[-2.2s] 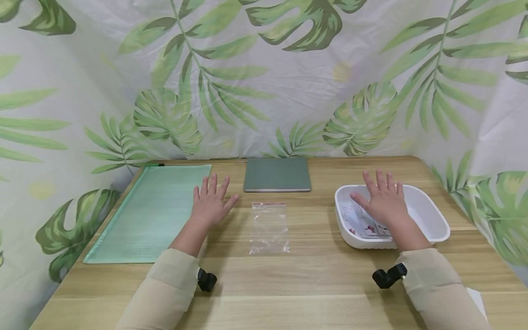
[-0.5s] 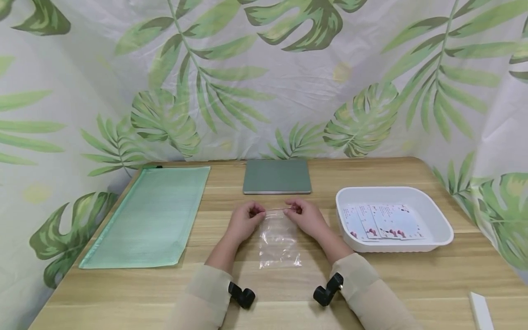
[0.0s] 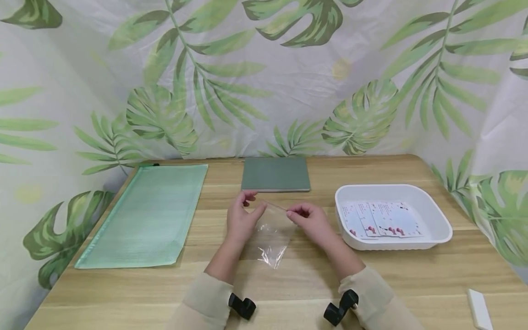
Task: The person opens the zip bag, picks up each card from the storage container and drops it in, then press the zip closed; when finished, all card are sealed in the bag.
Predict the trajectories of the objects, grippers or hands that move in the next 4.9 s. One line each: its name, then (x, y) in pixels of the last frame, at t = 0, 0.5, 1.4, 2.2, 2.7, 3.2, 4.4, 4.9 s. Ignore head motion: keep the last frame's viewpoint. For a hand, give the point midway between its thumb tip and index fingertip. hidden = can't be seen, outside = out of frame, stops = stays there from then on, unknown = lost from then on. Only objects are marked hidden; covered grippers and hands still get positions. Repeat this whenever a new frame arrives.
clear plastic zip bag: (273, 236) (271, 235) (271, 227) (271, 222) (270, 219) (270, 219) (276, 224) (276, 221)
left hand: (254, 199) (260, 205) (261, 204) (265, 203) (268, 205) (267, 205) (266, 208) (259, 206)
right hand: (278, 212) (272, 218) (272, 222) (271, 220) (272, 220) (269, 222) (273, 221) (284, 214)

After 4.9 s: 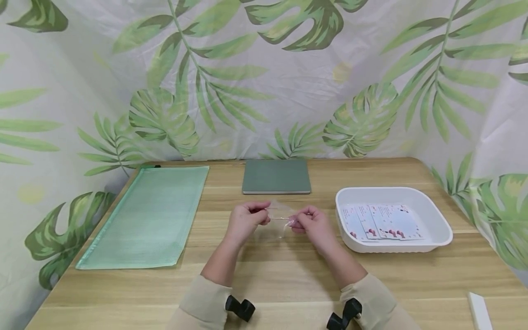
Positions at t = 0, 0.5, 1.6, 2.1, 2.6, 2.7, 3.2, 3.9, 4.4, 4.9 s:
white and blue patterned card: (397, 221) (397, 221) (397, 221) (397, 221) (396, 221) (396, 221) (396, 221) (396, 208) (362, 178) (309, 202)
left hand: (260, 208) (274, 210) (273, 216) (274, 220) (274, 221) (274, 221) (274, 221) (274, 221) (273, 220) (271, 218)
right hand: (285, 216) (283, 217) (296, 208) (370, 192) (382, 207) (381, 208) (384, 207) (388, 189) (368, 178) (319, 201)

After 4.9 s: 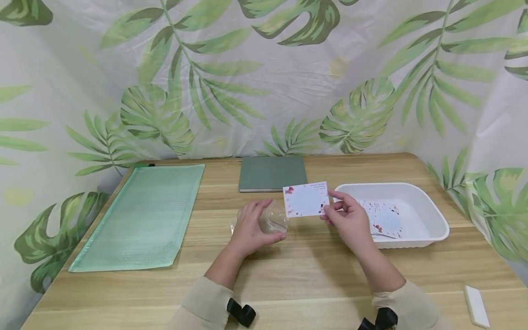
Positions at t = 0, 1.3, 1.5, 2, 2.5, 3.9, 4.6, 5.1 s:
white and blue patterned card: (306, 200) (298, 212) (296, 210) (288, 212) (277, 220) (271, 224) stops
right hand: (316, 199) (306, 206) (302, 206) (297, 211) (282, 218) (353, 189) (375, 209) (379, 205)

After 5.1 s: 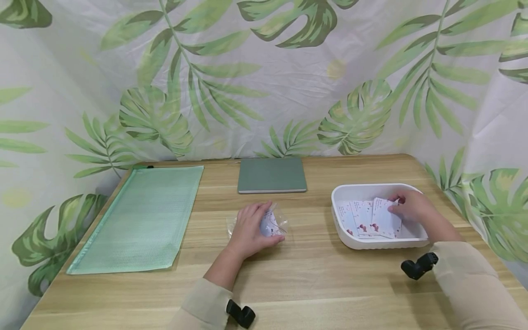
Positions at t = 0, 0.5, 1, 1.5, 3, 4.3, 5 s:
white and blue patterned card: (385, 217) (385, 215) (381, 199) (335, 193) (285, 215) (270, 223) (270, 223)
right hand: (377, 206) (377, 200) (385, 190) (348, 189) (293, 212) (274, 217) (360, 201)

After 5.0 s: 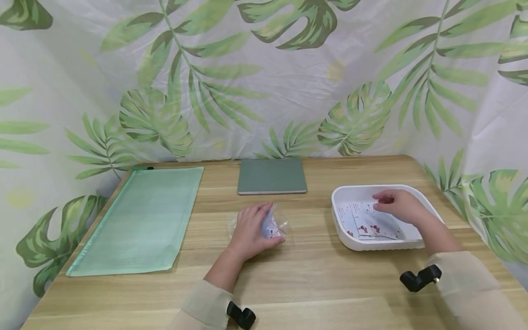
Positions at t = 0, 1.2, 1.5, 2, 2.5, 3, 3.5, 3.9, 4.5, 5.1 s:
white and blue patterned card: (380, 222) (384, 217) (382, 208) (363, 187) (304, 208) (299, 214) (295, 212) (293, 212) (278, 220) (269, 225)
right hand: (360, 202) (380, 202) (385, 198) (370, 184) (317, 204) (310, 211) (306, 206) (304, 204) (287, 213) (272, 224)

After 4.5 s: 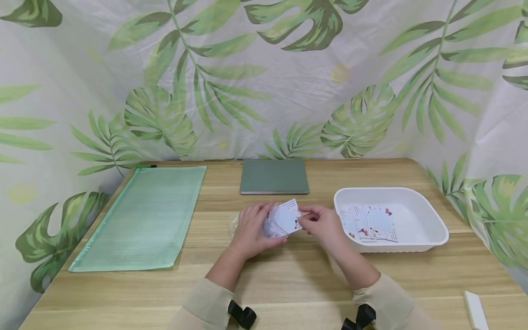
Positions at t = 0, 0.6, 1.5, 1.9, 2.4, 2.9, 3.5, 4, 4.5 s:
white and blue patterned card: (283, 219) (273, 224) stops
white and blue patterned card: (377, 222) (377, 222) (377, 222) (378, 222) (380, 221) (382, 220) (382, 210) (360, 197) (316, 205)
right hand: (289, 214) (275, 224) (357, 199) (369, 208) (372, 210) (375, 207) (384, 198) (367, 190) (327, 199)

